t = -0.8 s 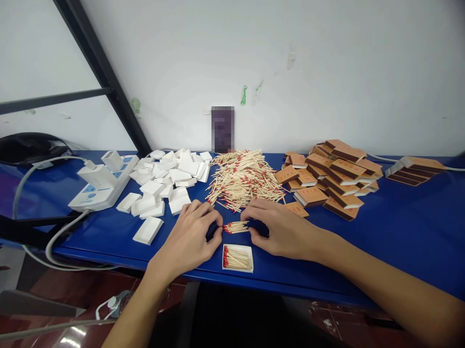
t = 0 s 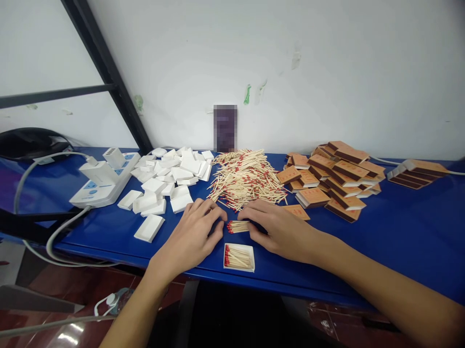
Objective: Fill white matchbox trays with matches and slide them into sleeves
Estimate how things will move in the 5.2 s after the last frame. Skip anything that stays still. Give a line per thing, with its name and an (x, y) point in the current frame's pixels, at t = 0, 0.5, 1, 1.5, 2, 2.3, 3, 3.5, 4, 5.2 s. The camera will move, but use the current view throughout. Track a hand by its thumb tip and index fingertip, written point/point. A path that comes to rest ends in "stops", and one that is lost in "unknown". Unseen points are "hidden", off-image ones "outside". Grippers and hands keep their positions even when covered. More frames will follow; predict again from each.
white matchbox tray with matches: (239, 257) (239, 257) (240, 257) (239, 259) (239, 247) stops
small bunch of red-tipped matches: (238, 226) (239, 227) (239, 225) (239, 226) (240, 225) (241, 222) (240, 225) (242, 227) (236, 242) (243, 223)
left hand: (221, 222)/(225, 224) (239, 257)/(238, 221) (239, 271)/(240, 216) (238, 272)/(242, 216) (242, 259)/(241, 215) (240, 255)/(241, 216) (246, 271)/(242, 217) (243, 266)/(240, 210) (242, 262)/(236, 234) (238, 260)/(235, 245)
right hand: (250, 225)/(239, 226) (243, 229)/(235, 231) (243, 227)/(236, 230) (244, 225)/(238, 230) (244, 224)/(238, 228) (244, 222)/(237, 227) (246, 223)/(239, 231) (245, 224)/(239, 230) (241, 242)/(236, 249) (251, 224)/(246, 225)

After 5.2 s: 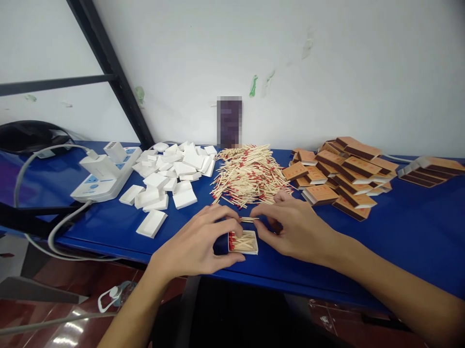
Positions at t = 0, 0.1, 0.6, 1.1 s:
small bunch of red-tipped matches: (248, 220) (248, 220) (248, 225) (244, 233)
left hand: (243, 257)/(240, 242) (241, 257)/(240, 247) (242, 254)/(241, 240) (240, 252)/(237, 232)
right hand: (256, 220)/(251, 221) (256, 220)/(249, 219) (259, 226)/(260, 230) (260, 234)/(262, 238)

